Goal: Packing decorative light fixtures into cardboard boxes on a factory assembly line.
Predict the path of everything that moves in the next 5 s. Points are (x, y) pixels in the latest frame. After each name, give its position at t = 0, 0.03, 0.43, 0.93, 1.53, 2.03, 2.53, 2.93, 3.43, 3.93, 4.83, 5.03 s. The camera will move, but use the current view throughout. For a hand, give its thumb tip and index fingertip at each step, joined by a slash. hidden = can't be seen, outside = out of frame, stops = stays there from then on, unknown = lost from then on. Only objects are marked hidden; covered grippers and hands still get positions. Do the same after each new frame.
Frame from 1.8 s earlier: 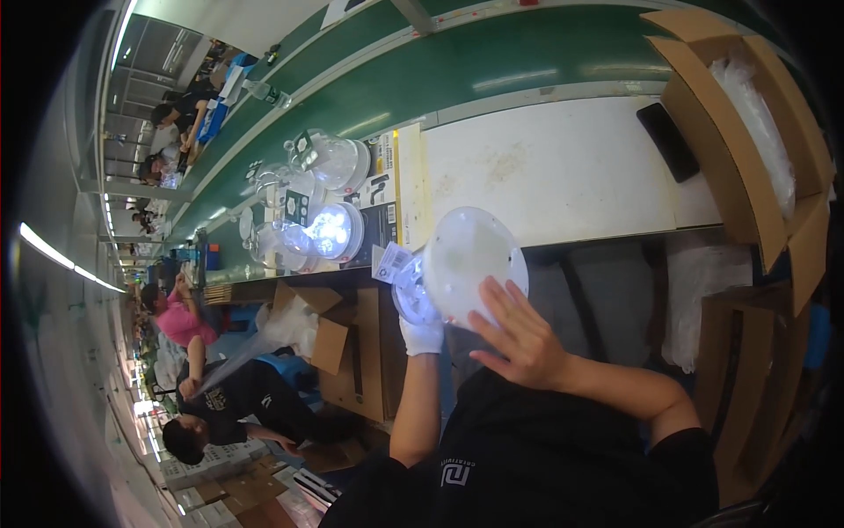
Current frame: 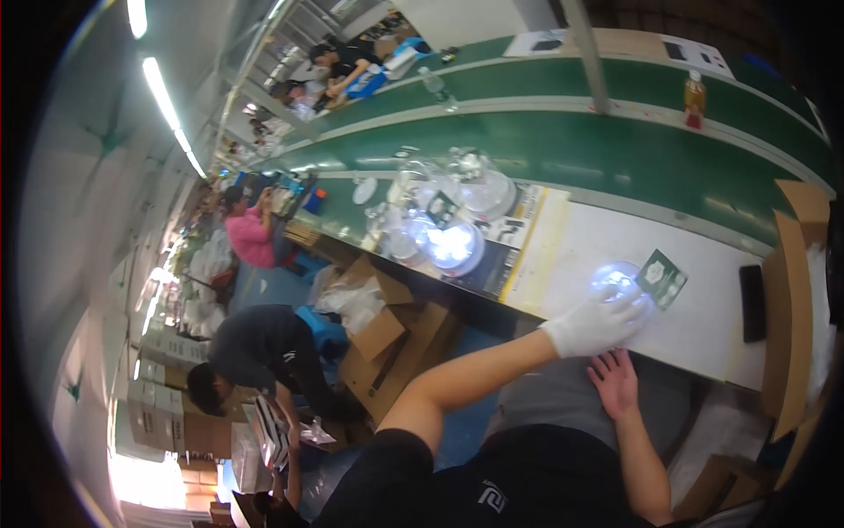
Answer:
left hand: (619, 335)/(634, 316) (623, 329)/(638, 310) (632, 327)/(646, 304) (621, 362)/(630, 351) (636, 288)/(635, 256) (601, 258)/(616, 258) (658, 286)/(641, 301) (630, 288)/(631, 299) (552, 292)/(554, 289) (634, 343)/(649, 317) (649, 326)/(652, 313) (635, 334)/(640, 317)

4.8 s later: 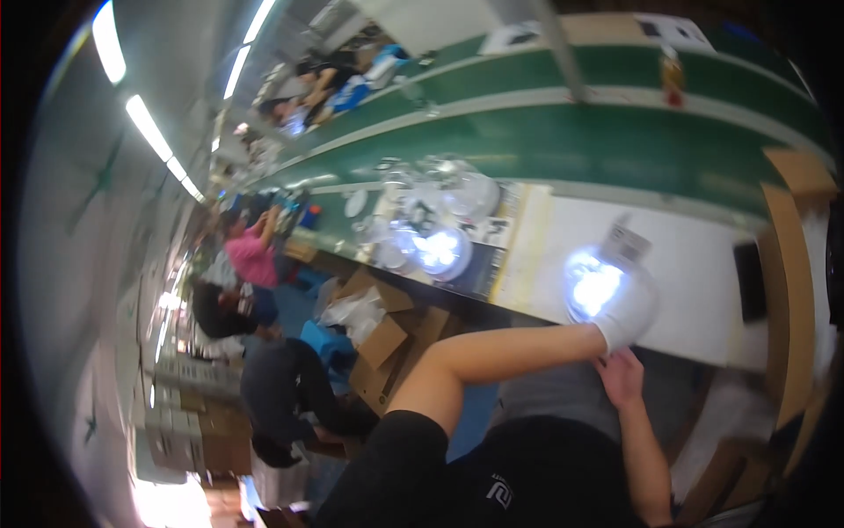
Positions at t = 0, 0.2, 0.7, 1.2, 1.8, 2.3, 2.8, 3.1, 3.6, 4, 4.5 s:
clear LED cloche lamp with green tag: (597, 285) (597, 285) (597, 285) (597, 285) (587, 286) (581, 286) (509, 235) (511, 231) (511, 231) hidden hidden
long open cardboard box: hidden hidden hidden (279, 444) (279, 444) (279, 444) (279, 444) (349, 391) (332, 397) (396, 407) (575, 364)
clear plastic liner: hidden hidden hidden hidden hidden hidden hidden hidden hidden (425, 464) (530, 407)
left hand: (636, 310)/(638, 296) (622, 319)/(626, 301) (599, 334)/(609, 311) (620, 252)/(627, 233) (590, 300)/(609, 271) (565, 245)/(565, 236) (467, 232)/(459, 210) (321, 387)/(285, 373) (277, 426)/(271, 422) outside/(377, 526) (405, 285)/(421, 263)
right hand: (619, 348)/(609, 331) (619, 341)/(606, 325) (620, 340)/(609, 319) (619, 340)/(612, 318) (619, 344)/(614, 322) (597, 352)/(597, 326) (603, 347)/(595, 335) (597, 346)/(587, 337) (577, 368)/(568, 350) outside unknown

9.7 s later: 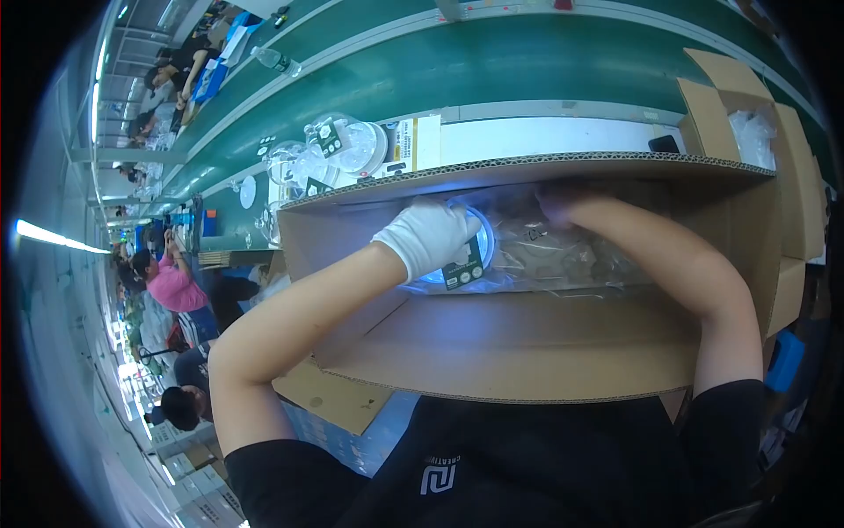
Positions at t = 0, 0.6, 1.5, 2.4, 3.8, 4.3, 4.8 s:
clear LED cloche lamp with green tag: (290, 214) (290, 214) (290, 214) (290, 214) (197, 189) (414, 355) (519, 296)
clear plastic liner: (541, 248) (527, 257) (527, 257) (527, 257) (527, 257) (545, 266) (562, 274)
left hand: (465, 256)/(455, 229) (261, 259)/(253, 220) (306, 272)/(286, 220) (277, 237)/(277, 216) (64, 247)/(64, 235) unknown
right hand: (534, 211)/(526, 182) (499, 258)/(500, 244) (433, 256)/(428, 251) (430, 256)/(429, 237) (605, 279)/(597, 241) (598, 307)/(577, 277) (631, 296)/(616, 289)

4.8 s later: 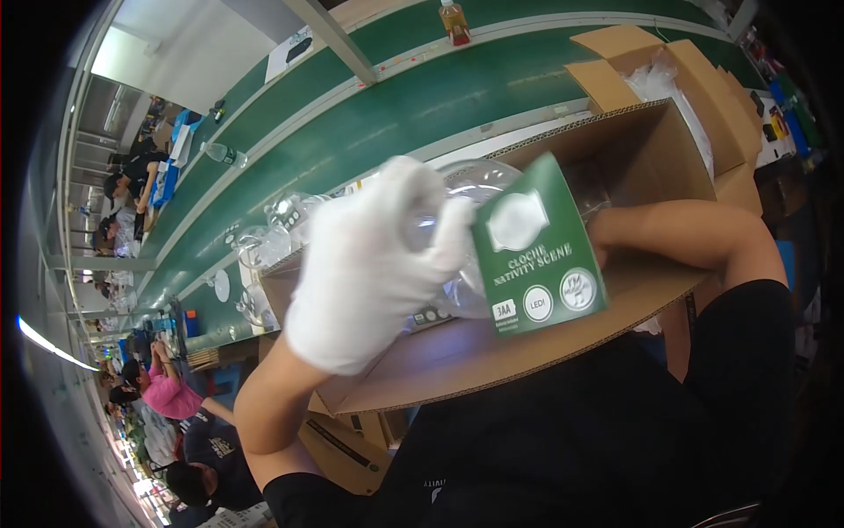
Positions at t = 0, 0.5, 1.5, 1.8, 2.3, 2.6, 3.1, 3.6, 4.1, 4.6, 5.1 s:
clear LED cloche lamp with green tag: (462, 238) (498, 239) (506, 232) (502, 235) (503, 233) (496, 234) (495, 233) (493, 240) stops
clear LED cloche lamp with green tag: (278, 297) (278, 297) (278, 297) (278, 297) (278, 297) (278, 297) (278, 297) (278, 297) (286, 293) (266, 308) (253, 314)
clear plastic liner: (519, 259) (534, 261) (538, 240) (538, 242) (542, 235) (537, 224) (541, 219) (493, 255) (515, 257) (516, 250) (499, 243)
left hand: (455, 201)/(432, 209) (505, 201)/(484, 209) (532, 261)/(517, 243) (516, 247)/(502, 232) (510, 239)/(497, 228) (513, 251)/(506, 236) (517, 257)/(516, 220) (281, 281)/(310, 263) (254, 288)/(254, 291) (247, 294)/(244, 301) (240, 301)/(241, 309)
right hand: (591, 262)/(577, 263) (631, 272)/(626, 273) (542, 214)/(534, 205) (564, 207)/(555, 205) (587, 213)/(566, 193) (576, 215)/(554, 195) (573, 207)/(569, 192) (599, 237)/(591, 232) (633, 265)/(607, 267) (578, 197)/(571, 191) (578, 256)/(573, 248)

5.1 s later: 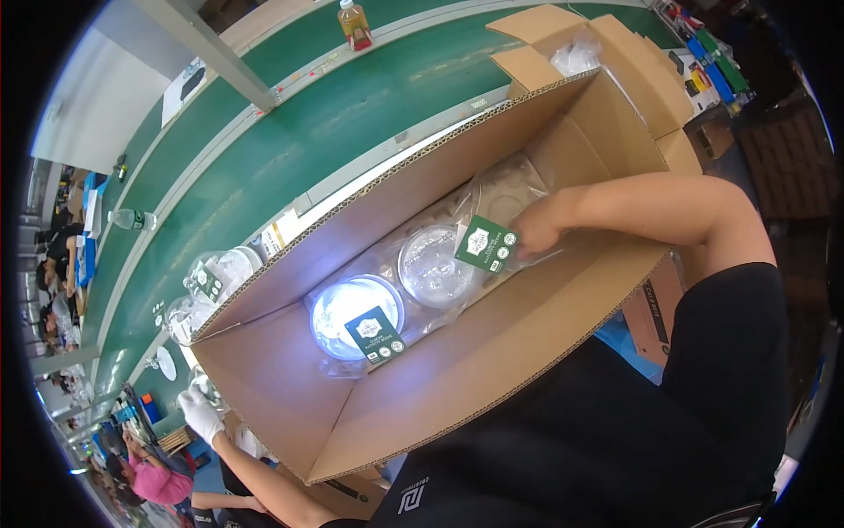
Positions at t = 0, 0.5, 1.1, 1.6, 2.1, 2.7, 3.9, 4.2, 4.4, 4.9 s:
clear LED cloche lamp with green tag: (207, 393) (97, 412) (552, 216) (628, 195) (562, 205) (544, 197) (515, 214) (506, 223) (526, 216) (515, 223)
long open cardboard box: (435, 277) (435, 277) (465, 272) (528, 251) (523, 232) (525, 226) (454, 272) stops
clear plastic liner: (448, 264) (444, 262) (463, 270) (478, 277) (478, 277) (478, 277) (441, 258) (435, 262) (447, 249) (438, 255)
left hand: (190, 386)/(193, 393) (111, 476)/(106, 464) (174, 254)/(126, 171) (546, 141)/(534, 166) (530, 184)/(521, 201) (543, 236)/(539, 219) (526, 247)/(524, 241) (525, 253)/(524, 244) (535, 252)/(530, 242) (534, 259)/(528, 247)
right hand: (529, 252)/(520, 244) (548, 248)/(526, 272) (577, 129)/(570, 121) (625, 77)/(608, 81) (597, 94)/(588, 94) (590, 103)/(587, 101) (558, 191)/(551, 189) (536, 197)/(534, 192) (540, 191)/(532, 171) (566, 171)/(546, 152)

